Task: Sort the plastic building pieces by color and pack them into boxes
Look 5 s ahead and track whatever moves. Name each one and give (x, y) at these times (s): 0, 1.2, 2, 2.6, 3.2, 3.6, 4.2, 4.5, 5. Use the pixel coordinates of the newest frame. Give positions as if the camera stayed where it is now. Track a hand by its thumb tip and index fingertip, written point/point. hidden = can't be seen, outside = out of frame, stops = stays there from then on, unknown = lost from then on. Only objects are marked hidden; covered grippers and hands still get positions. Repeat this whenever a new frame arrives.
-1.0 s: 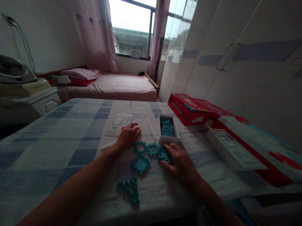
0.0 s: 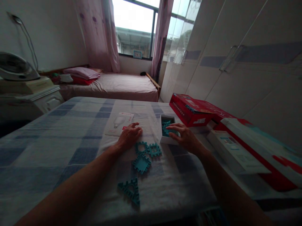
small teal toothed piece: (154, 150) (140, 162) (168, 124) (167, 126) hidden hidden hidden hidden hidden
teal solid square piece: (142, 164) (144, 169) (169, 128) (168, 131) (167, 128) (167, 130) (166, 129) (167, 128) (167, 132)
right hand: (169, 132)/(167, 129) (142, 173)/(143, 156) (168, 125)/(174, 119) (168, 126)/(167, 124) (165, 127)/(164, 124) (169, 127)/(168, 124) (163, 128)/(163, 125) (162, 129)/(162, 125) (145, 156)/(140, 145)

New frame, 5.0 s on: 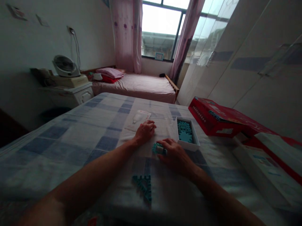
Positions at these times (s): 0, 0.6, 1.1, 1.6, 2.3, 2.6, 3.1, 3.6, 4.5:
teal square frame piece: (159, 149) (140, 182) (195, 130) (188, 129) hidden hidden hidden hidden hidden
teal triangle piece: (144, 186) (142, 187) (192, 134) (187, 135) hidden hidden hidden hidden hidden
left hand: (154, 128)/(157, 129) (148, 123)/(152, 121) (150, 124)/(154, 123) (151, 125)/(154, 124) (152, 125)/(155, 125) (152, 125)/(155, 125) (160, 129)/(164, 128) (174, 154)/(185, 144) (145, 127)/(139, 119)
right hand: (160, 156)/(156, 145) (147, 188)/(142, 180) (194, 126)/(192, 128) (193, 124)/(193, 123) (194, 136)/(188, 131) (191, 138)/(188, 136) (192, 134)/(190, 128) (192, 132)/(191, 127) (186, 148)/(186, 139)

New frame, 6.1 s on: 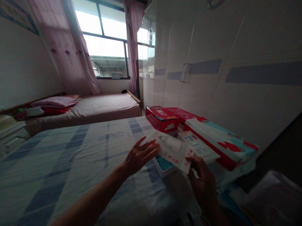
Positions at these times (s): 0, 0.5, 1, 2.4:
small white open box: (165, 163) (165, 163) (169, 159) (179, 154)
white printed box lid: (170, 149) (163, 155) (168, 153) (178, 149)
left hand: (150, 153)/(159, 151) (149, 150)/(145, 141) (160, 153)/(154, 146) (176, 156)/(168, 149)
right hand: (186, 166)/(187, 159) (182, 170)/(186, 158) (179, 156)/(178, 149) (190, 169)/(183, 156)

